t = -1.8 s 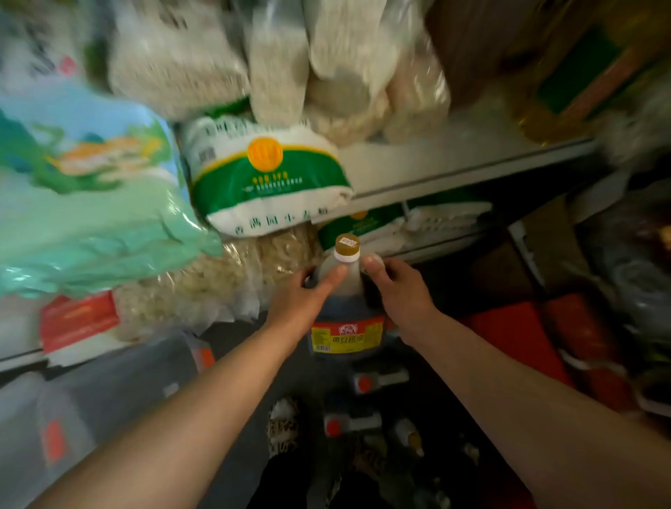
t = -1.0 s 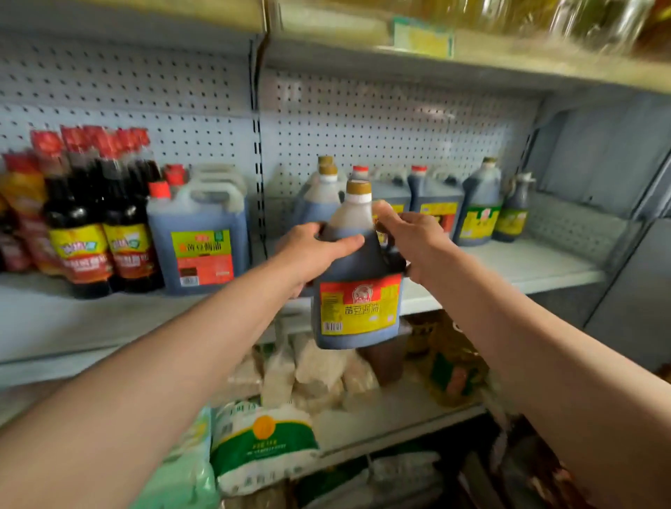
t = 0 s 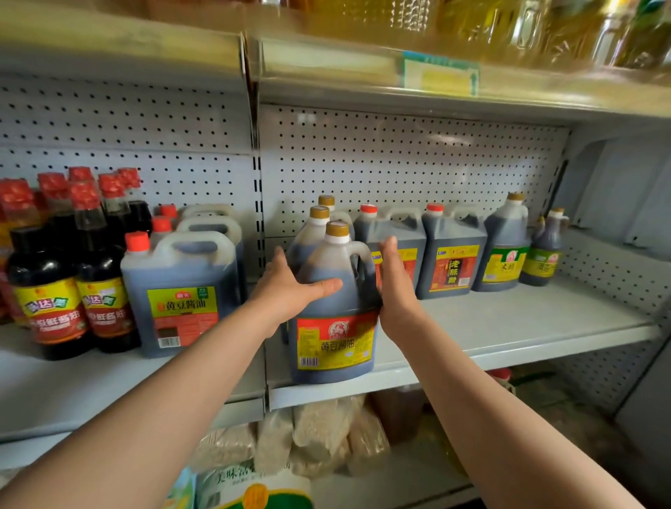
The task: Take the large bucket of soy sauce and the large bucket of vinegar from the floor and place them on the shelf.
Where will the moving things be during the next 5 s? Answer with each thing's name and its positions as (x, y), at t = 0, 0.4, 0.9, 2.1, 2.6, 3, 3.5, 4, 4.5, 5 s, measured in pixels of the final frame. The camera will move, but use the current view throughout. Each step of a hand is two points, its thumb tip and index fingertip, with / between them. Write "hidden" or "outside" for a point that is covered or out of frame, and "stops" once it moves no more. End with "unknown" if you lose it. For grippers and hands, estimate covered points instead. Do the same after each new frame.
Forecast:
gold-capped soy sauce jug: (335, 313) (336, 312) (333, 309) (331, 310) (333, 311) (322, 298) (307, 279) stops
gold-capped soy sauce jug: (309, 244) (311, 245) (311, 242) (308, 242) (308, 242) (301, 233) (290, 222) (290, 220) stops
gold-capped soy sauce jug: (328, 210) (328, 210) (328, 210) (328, 210) (328, 210) (328, 210) (328, 210) (328, 210) (328, 210) (289, 202)
left hand: (341, 280)/(286, 247) (341, 282)/(285, 246) (338, 285)/(290, 245) (337, 299)/(297, 253) (333, 304)/(297, 262) (323, 291)/(290, 253) (307, 273)/(280, 241) (309, 246)/(277, 229) (305, 228)/(281, 216) (305, 228)/(281, 215)
right hand: (383, 238)/(364, 245) (375, 232)/(341, 246) (368, 231)/(329, 252) (368, 282)/(347, 281) (350, 343)/(360, 298) (339, 328)/(349, 290) (321, 307)/(330, 274) (340, 232)/(313, 242) (338, 218)/(305, 237) (333, 217)/(302, 236)

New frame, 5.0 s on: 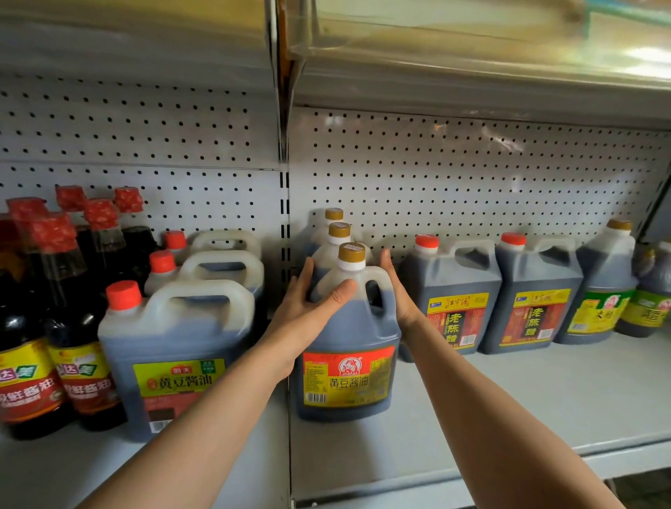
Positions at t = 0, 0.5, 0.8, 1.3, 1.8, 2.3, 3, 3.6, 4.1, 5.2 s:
gold-capped soy sauce jug: (348, 342) (337, 346) (337, 344) (335, 342) (335, 345) (325, 344) (322, 341) (323, 346) (323, 346) hidden
gold-capped soy sauce jug: (329, 253) (316, 257) (315, 254) (309, 254) (304, 257) (304, 257) (304, 257) (304, 257) (304, 257) hidden
gold-capped soy sauce jug: (324, 231) (308, 232) (298, 234) (296, 237) (296, 237) (296, 237) (296, 237) (296, 237) (296, 237) hidden
left hand: (353, 285)/(315, 251) (339, 290)/(300, 254) (340, 285)/(299, 251) (337, 286)/(293, 252) (356, 302)/(301, 255) (336, 297)/(306, 270) (336, 294)/(304, 274) (355, 454)/(300, 403) outside outside
right hand: (380, 252)/(339, 275) (376, 255)/(334, 277) (366, 251)/(327, 275) (377, 253)/(337, 275) (387, 280)/(343, 287) (377, 295)/(339, 302) (350, 355)/(346, 325) (424, 477)/(441, 411) outside outside

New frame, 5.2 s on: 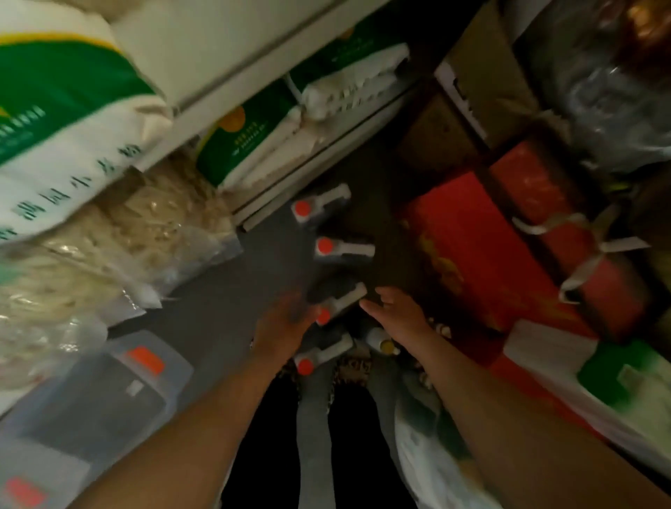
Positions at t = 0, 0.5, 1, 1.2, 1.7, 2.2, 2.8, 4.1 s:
red-capped vinegar jug: (338, 299) (337, 298) (331, 291) (330, 290) (329, 286) (327, 283) (325, 286) (345, 270)
left hand: (323, 309)/(306, 299) (335, 320)/(316, 292) (319, 310)/(309, 287) (313, 299)/(307, 279) (311, 286)/(307, 271) stops
right hand: (359, 301)/(373, 291) (353, 300)/(354, 276) (346, 290)/(345, 271) (348, 282)/(346, 265) (345, 273)/(344, 263) (343, 270)/(343, 261) (343, 276)/(343, 267) outside/(425, 3)

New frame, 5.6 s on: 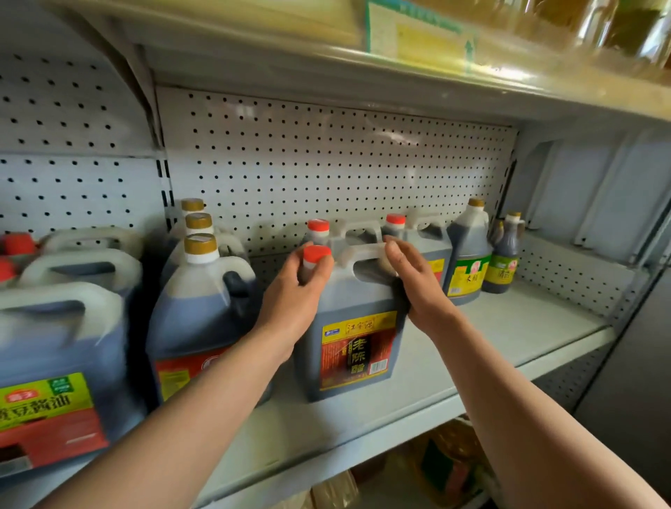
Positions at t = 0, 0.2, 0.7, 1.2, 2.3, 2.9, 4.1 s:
red-capped vinegar jug: (353, 323) (353, 325) (352, 324) (349, 328) (348, 328) (341, 329) (333, 322)
red-capped vinegar jug: (344, 234) (344, 234) (344, 234) (347, 236) (317, 241) (308, 240) (309, 237)
left hand: (326, 254)/(318, 249) (327, 250)/(304, 227) (330, 245)/(304, 223) (353, 206)/(344, 209) (364, 206)/(347, 218) (351, 202)/(338, 214) (349, 199)/(326, 200)
right hand: (384, 243)/(378, 241) (390, 230)/(378, 230) (380, 228)/(379, 225) (381, 233)/(381, 229) (373, 236)/(350, 248) (367, 236)/(345, 255) (371, 244)/(360, 251)

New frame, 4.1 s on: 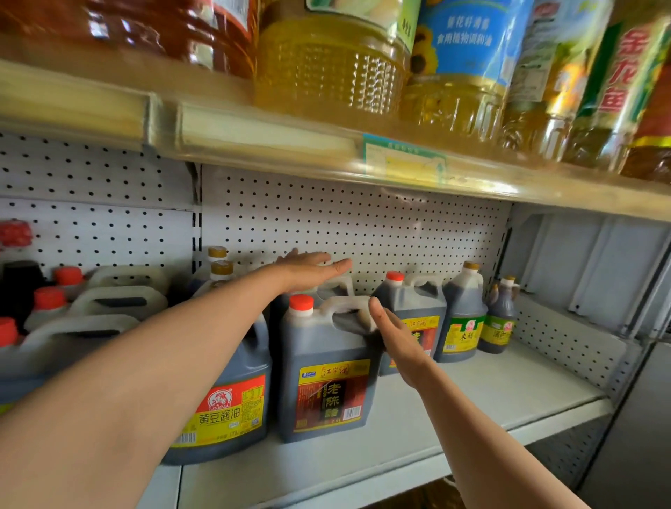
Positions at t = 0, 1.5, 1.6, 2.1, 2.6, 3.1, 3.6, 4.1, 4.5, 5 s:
red-capped vinegar jug: (330, 369) (318, 338) stops
left hand: (351, 260)/(333, 256) outside outside outside outside outside outside outside outside outside
right hand: (368, 300)/(359, 305) outside outside outside outside outside outside outside outside outside

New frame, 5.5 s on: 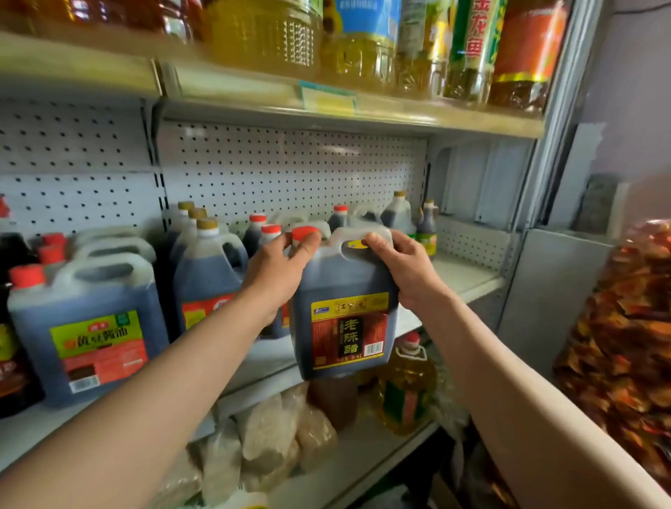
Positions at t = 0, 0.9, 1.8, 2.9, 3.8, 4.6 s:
red-capped vinegar jug: (275, 247) (275, 247) (275, 247) (275, 247) (286, 233) (293, 227)
red-capped vinegar jug: (345, 302) (317, 293) (311, 285) (310, 292) stops
red-capped vinegar jug: (262, 226) (262, 226) (262, 226) (280, 218) (284, 217) (287, 212)
left hand: (313, 230)/(306, 243) (296, 264)/(284, 244) (298, 255)/(279, 243) (307, 192)/(297, 202) (303, 201)/(273, 208) (294, 189)/(280, 194)
right hand: (367, 237)/(365, 243) (334, 307)/(331, 275) (328, 296)/(324, 271) (329, 299)/(324, 278) (331, 217)/(301, 234) (340, 222)/(311, 238)

